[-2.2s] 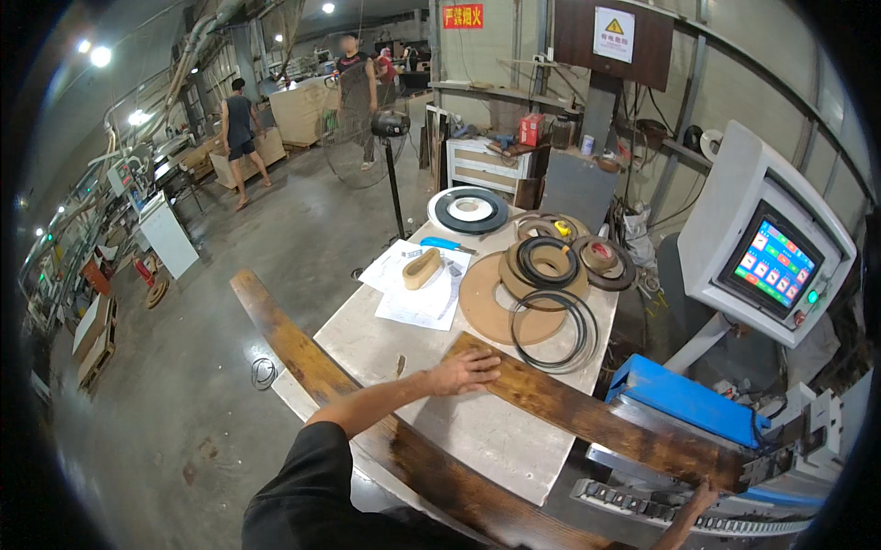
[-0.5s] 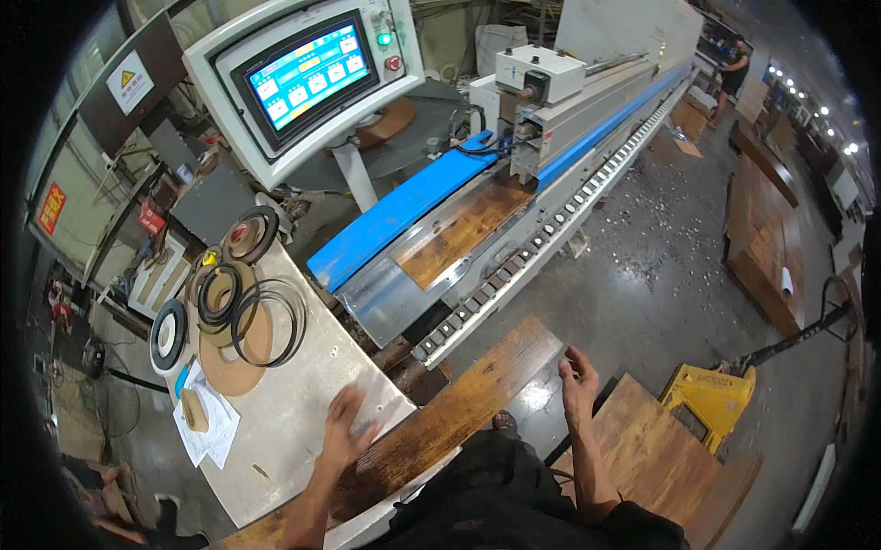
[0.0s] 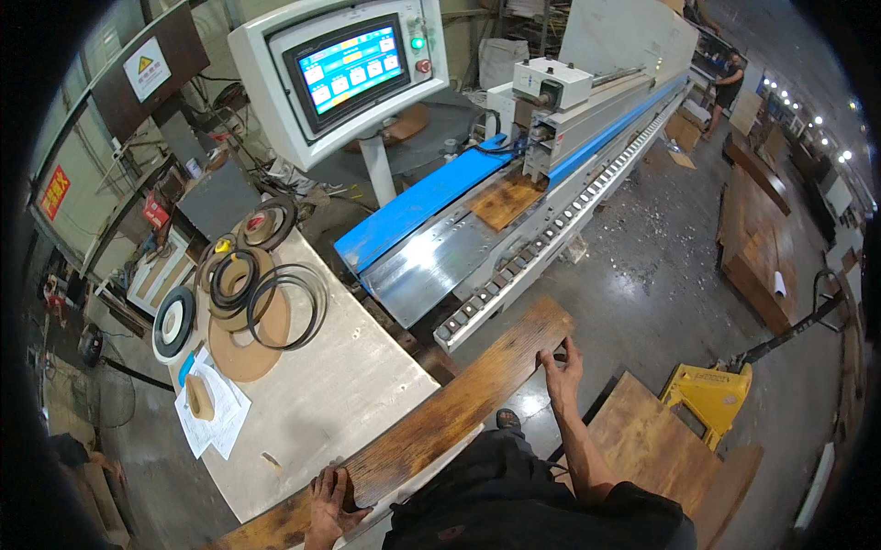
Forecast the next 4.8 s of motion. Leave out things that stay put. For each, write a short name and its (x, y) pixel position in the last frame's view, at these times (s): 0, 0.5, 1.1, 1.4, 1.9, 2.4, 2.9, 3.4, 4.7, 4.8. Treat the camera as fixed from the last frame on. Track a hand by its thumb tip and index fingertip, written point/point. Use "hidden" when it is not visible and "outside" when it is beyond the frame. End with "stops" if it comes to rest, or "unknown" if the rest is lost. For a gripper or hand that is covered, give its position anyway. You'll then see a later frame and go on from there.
long brown wooden plank: (420, 434) (410, 424) (375, 333) (371, 324) (363, 328) (368, 322) (391, 308) (419, 271) (427, 265) (422, 262)
left hand: (370, 514)/(342, 471) (348, 511)/(327, 465) (334, 411)/(319, 367) (336, 392)/(325, 355) (412, 317)/(410, 293) (409, 316)/(407, 293) unknown
right hand: (543, 353)/(567, 334) (530, 330)/(559, 310) (482, 248)/(502, 242) (477, 242)/(491, 244) (485, 239)/(497, 249) (484, 237)/(497, 242) (499, 224)/(511, 231) (506, 242)/(510, 241) (400, 313)/(411, 293) (400, 305)/(413, 286)

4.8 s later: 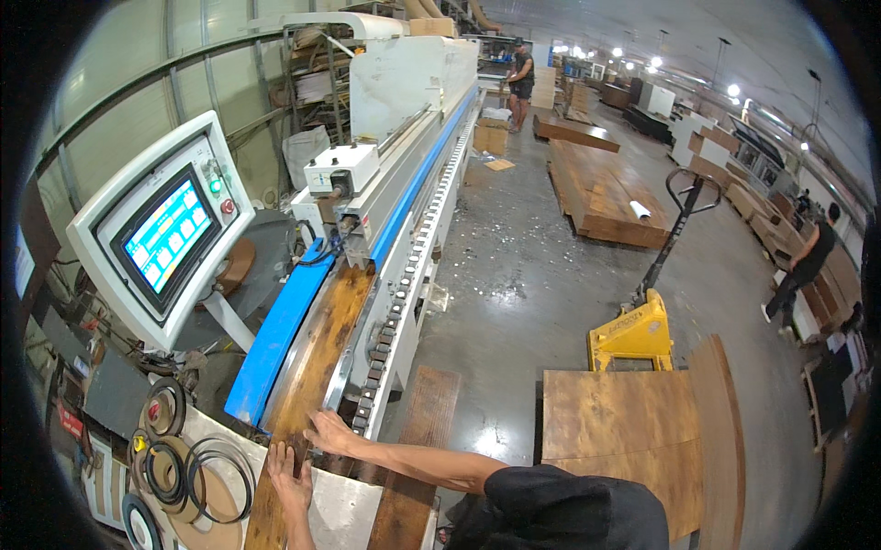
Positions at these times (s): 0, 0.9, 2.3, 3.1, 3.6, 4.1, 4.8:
long brown wooden plank: (306, 389) (323, 347) (357, 282) hidden hidden hidden hidden
long brown wooden plank: (410, 488) (410, 488) (408, 519) outside (323, 483) (301, 463) (292, 458)
left hand: (304, 470)/(289, 453) (317, 424)/(306, 413) outside outside outside/(301, 543) (309, 533)/(280, 504) (320, 443)/(307, 426)
right hand: (308, 435)/(311, 413) (392, 428)/(388, 412) (455, 390)/(461, 374) (470, 400)/(478, 379) (367, 373)/(384, 347) (341, 360)/(358, 343) (338, 355)/(357, 341)

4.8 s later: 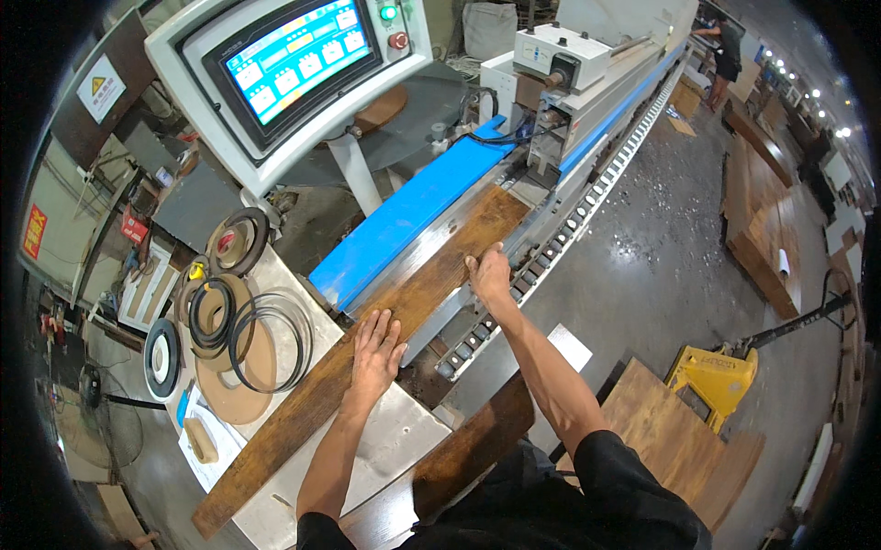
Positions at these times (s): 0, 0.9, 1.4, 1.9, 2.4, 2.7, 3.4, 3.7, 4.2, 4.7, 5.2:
long brown wooden plank: (361, 344) (394, 316) (413, 292) (408, 296) (414, 297) (418, 298) (445, 267) (459, 250) (483, 220) (517, 201) hidden
long brown wooden plank: (454, 465) (454, 465) (454, 465) (454, 465) (454, 465) (454, 465) (454, 465) (454, 465) (465, 451) (442, 464) (399, 446)
left hand: (403, 347)/(398, 323) (432, 321)/(431, 288) (483, 261)/(481, 240) (392, 356)/(381, 329) (401, 353)/(390, 328) (330, 414)/(322, 390) (403, 338)/(393, 315) (442, 300)/(431, 278) (481, 263)/(472, 238) (393, 501)/(359, 466) (361, 534)/(332, 497)
right hand: (468, 256)/(495, 249) (493, 233)/(519, 227) (505, 240)/(514, 230) (508, 214)/(527, 204) (458, 264)/(484, 245) (486, 236)/(504, 223) (553, 334)/(566, 313) (582, 341)/(604, 324) (555, 374)/(553, 373) (532, 385)/(530, 380) (507, 344)/(528, 318)

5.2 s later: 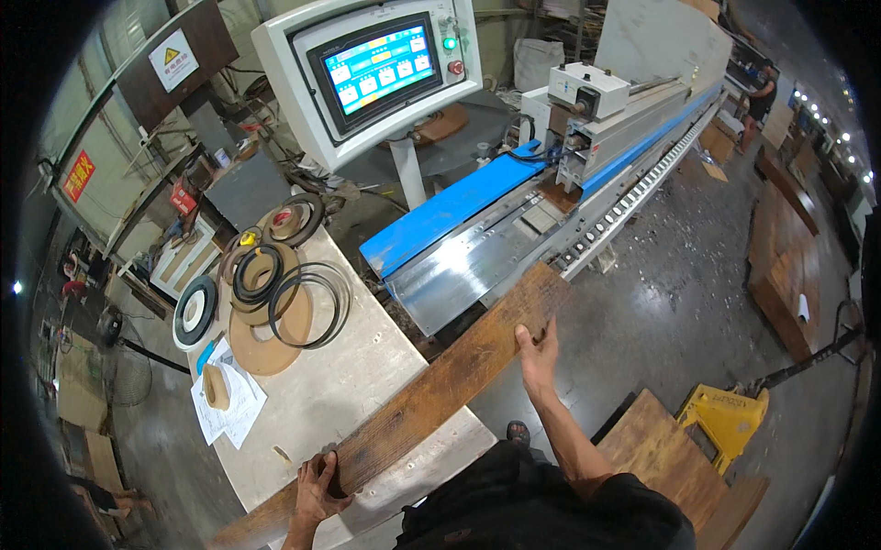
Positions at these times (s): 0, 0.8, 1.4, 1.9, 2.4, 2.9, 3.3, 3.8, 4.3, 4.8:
long brown wooden plank: (410, 412) (394, 327) (397, 301) (398, 302) (400, 298) (428, 275) (459, 253) (456, 256) (467, 238) (479, 255)
left hand: (351, 501)/(334, 454) (349, 403)/(343, 357) (425, 329)/(420, 297) (424, 329)/(421, 298) (425, 328)/(423, 298) (453, 307)/(451, 277) (495, 273)/(491, 247) (445, 317)/(442, 292) (487, 295)/(484, 266) (423, 339)/(421, 316)
right hand: (522, 326)/(544, 311) (503, 255)/(524, 252) (501, 250)/(517, 259) (500, 251)/(525, 253) (500, 254)/(529, 250) (522, 236)/(542, 238) (541, 232)/(552, 223) (466, 177)/(468, 166) (443, 188)/(441, 180) (441, 175)/(441, 174)

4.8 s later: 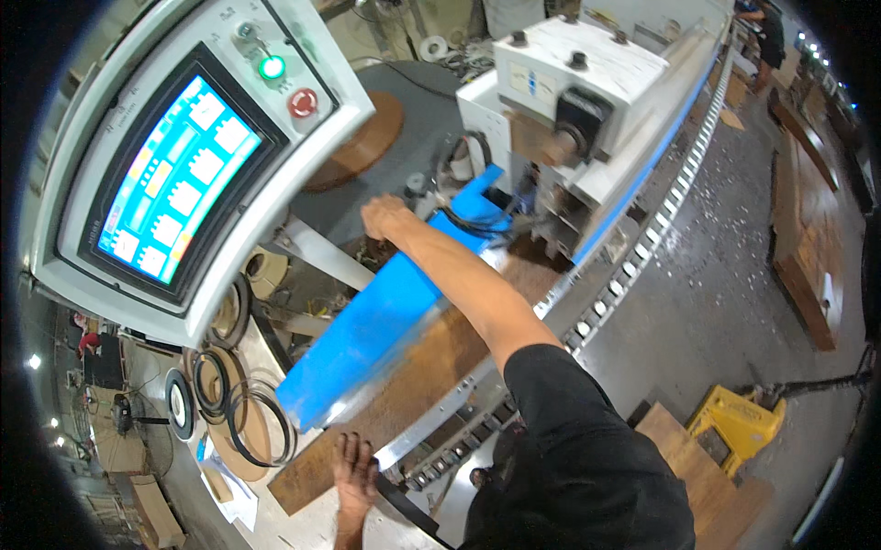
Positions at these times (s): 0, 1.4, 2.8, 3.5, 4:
long brown wooden plank: (420, 378) (486, 475) hidden hidden hidden
stack of brown wooden planks: (741, 511) (741, 511) (741, 511) outside outside
left hand: (376, 462)/(368, 442) (523, 537)/(541, 526) outside outside outside
right hand: (369, 229)/(373, 221) outside outside outside outside

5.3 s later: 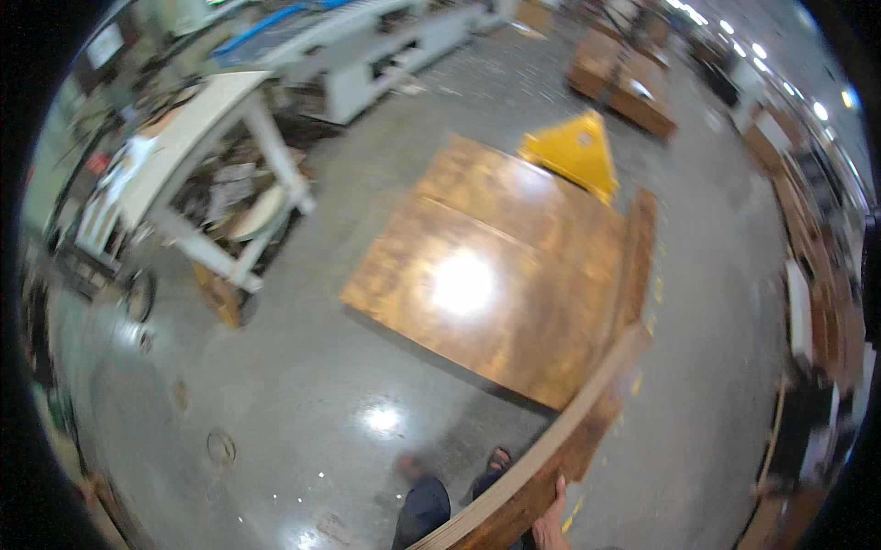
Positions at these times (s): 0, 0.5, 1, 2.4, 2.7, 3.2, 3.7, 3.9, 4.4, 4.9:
stack of brown wooden planks: (544, 474) (430, 415) (278, 288) (225, 131) (274, 100) stops
long brown wooden plank: hidden hidden hidden (206, 107) (219, 106) (215, 63) (235, 66) (243, 62) (247, 64) (258, 58)
left hand: outside/(348, 536) outside (155, 475)/(156, 442) (163, 173)/(159, 142) (168, 167)/(168, 137) (160, 129)/(167, 103) (195, 110)/(201, 93) (202, 108)/(209, 88) (222, 93)/(227, 77) (265, 63)/(264, 55)
right hand: (566, 473)/(540, 460) (461, 400)/(441, 389) (289, 191)/(282, 192) (202, 122)/(224, 120) (237, 86)/(254, 86) (279, 26)/(299, 26) (302, 31)/(312, 32) (302, 32)/(313, 31) (305, 33)/(317, 32) (312, 29)/(327, 27)

